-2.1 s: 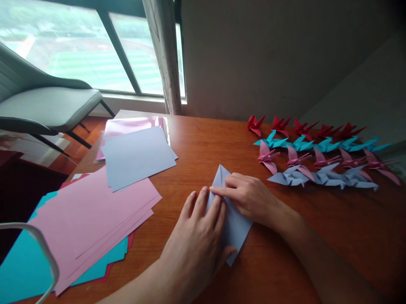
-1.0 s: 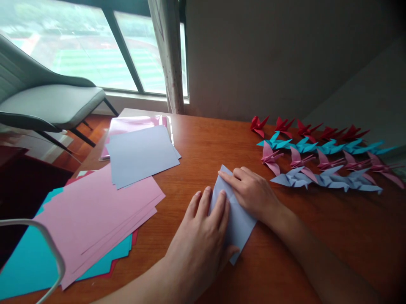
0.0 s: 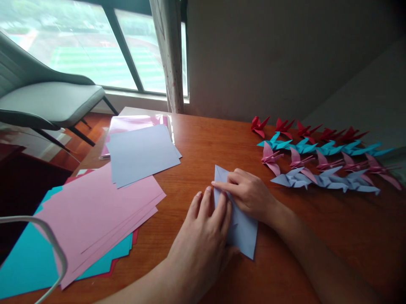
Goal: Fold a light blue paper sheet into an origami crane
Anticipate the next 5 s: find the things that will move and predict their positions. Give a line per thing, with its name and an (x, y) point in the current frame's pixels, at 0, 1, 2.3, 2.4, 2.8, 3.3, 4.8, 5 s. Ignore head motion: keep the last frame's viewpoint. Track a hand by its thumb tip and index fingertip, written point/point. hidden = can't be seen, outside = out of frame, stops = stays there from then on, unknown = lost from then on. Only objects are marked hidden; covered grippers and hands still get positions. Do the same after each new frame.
creased light blue paper sheet: (232, 213) (219, 207) (209, 200) (209, 200) (209, 202) stops
left hand: (235, 242)/(232, 202) (202, 182)/(210, 170) (201, 185)/(200, 167) (201, 185)/(199, 166) (202, 185)/(199, 163) stops
right hand: (227, 190)/(212, 184) (237, 177)/(231, 168) (229, 183)/(228, 185) (227, 186)/(223, 185) (224, 195)/(212, 183) (225, 196)/(209, 188) stops

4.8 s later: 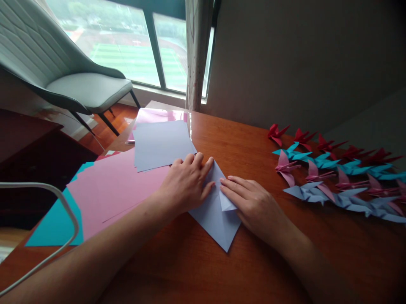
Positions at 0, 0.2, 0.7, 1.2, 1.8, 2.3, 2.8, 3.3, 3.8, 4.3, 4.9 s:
creased light blue paper sheet: (218, 200) (218, 200) (217, 200) (219, 203) (221, 209) stops
left hand: (215, 181)/(213, 159) (215, 182)/(213, 159) (213, 187)/(213, 173) (219, 206)/(222, 192) (220, 210)/(227, 194) (220, 211)/(225, 197) (219, 210)/(224, 197) (219, 212)/(226, 196) (219, 213)/(226, 196) (218, 209)/(225, 196) (214, 192)/(217, 183)
right hand: (234, 198)/(219, 188) (234, 198)/(219, 188) (236, 199)/(219, 187) (230, 215)/(221, 189) (229, 185)/(233, 185) (226, 174)/(232, 179) (222, 167)/(231, 171) (218, 157)/(229, 163) (225, 171)/(232, 175) (223, 166)/(232, 170) (234, 187)/(240, 187)

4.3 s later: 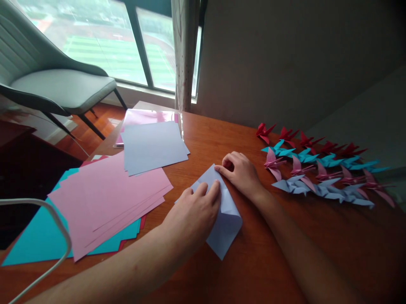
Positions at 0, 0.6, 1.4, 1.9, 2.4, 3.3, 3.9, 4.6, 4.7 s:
creased light blue paper sheet: (216, 207) (216, 206) (217, 202) (216, 201) (216, 202) (226, 206) stops
left hand: (213, 208)/(219, 194) (208, 191)/(211, 183) (208, 187)/(203, 177) (203, 179)/(206, 169) (216, 172)/(216, 168) (223, 207)/(226, 180) (232, 219)/(228, 183) (233, 224)/(228, 187) (234, 226)/(228, 187)
right hand: (216, 166)/(225, 169) (227, 185)/(233, 185) (221, 194)/(214, 185) (223, 189)/(221, 176) (224, 189)/(223, 172) (229, 183)/(228, 172) (228, 184)/(225, 168) (233, 184)/(226, 168) (234, 184)/(226, 169)

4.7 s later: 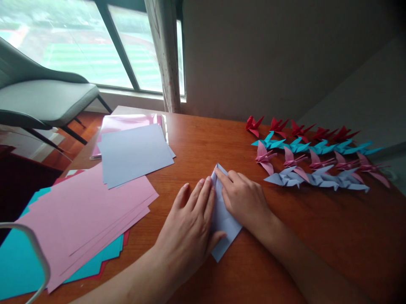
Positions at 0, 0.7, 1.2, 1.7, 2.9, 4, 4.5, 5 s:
left hand: (226, 231)/(218, 189) (231, 238)/(220, 191) stops
right hand: (224, 185)/(215, 169) (224, 185)/(216, 170) (224, 184)/(216, 167) (223, 183)/(216, 166) (222, 180)/(216, 165) (222, 183)/(216, 168) (221, 181)/(216, 167) (220, 186)/(210, 177)

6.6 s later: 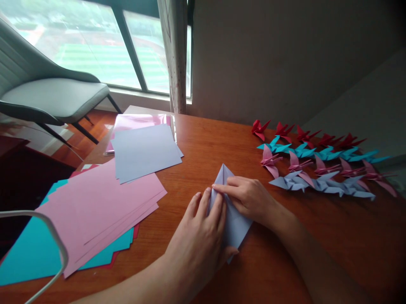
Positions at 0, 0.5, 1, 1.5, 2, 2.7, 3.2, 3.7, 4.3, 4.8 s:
creased light blue paper sheet: (228, 211) (228, 211) (228, 211) (228, 210) (228, 211) (228, 210) (227, 210) (227, 206) (219, 200) (213, 199)
left hand: (238, 246)/(226, 201) (241, 249)/(226, 203) (240, 248)/(227, 201) (240, 248)/(227, 201) (239, 248)/(227, 200) (240, 246)/(227, 201) (237, 246)/(226, 202) (217, 211)/(225, 197) (205, 175)/(206, 160) (201, 175)/(204, 163)
right hand: (227, 193)/(213, 188) (229, 197)/(212, 191) (230, 188)/(216, 179) (231, 180)/(222, 164) (227, 188)/(218, 180) (231, 181)/(222, 165) (226, 197)/(211, 192) (240, 173)/(230, 161) (233, 172)/(230, 163) (234, 172)/(232, 173)

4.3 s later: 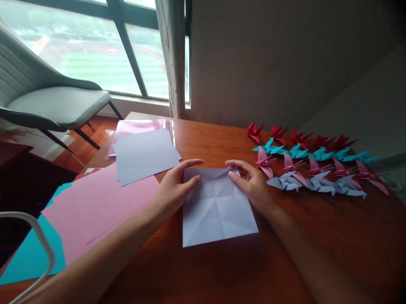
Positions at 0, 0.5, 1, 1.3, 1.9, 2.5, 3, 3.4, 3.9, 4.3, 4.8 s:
creased light blue paper sheet: (216, 200) (210, 199) (207, 197) (210, 199) (208, 207) stops
left hand: (201, 176)/(203, 163) (198, 177)/(201, 165) (201, 188)/(200, 173) (203, 190)/(203, 177) (204, 189)/(202, 169) stops
right hand: (229, 174)/(226, 164) (230, 173)/(228, 175) (225, 177)/(225, 170) (227, 181)/(225, 178) (225, 192)/(224, 186) (224, 193)/(222, 193) (227, 202)/(210, 192) (226, 204)/(208, 195) stops

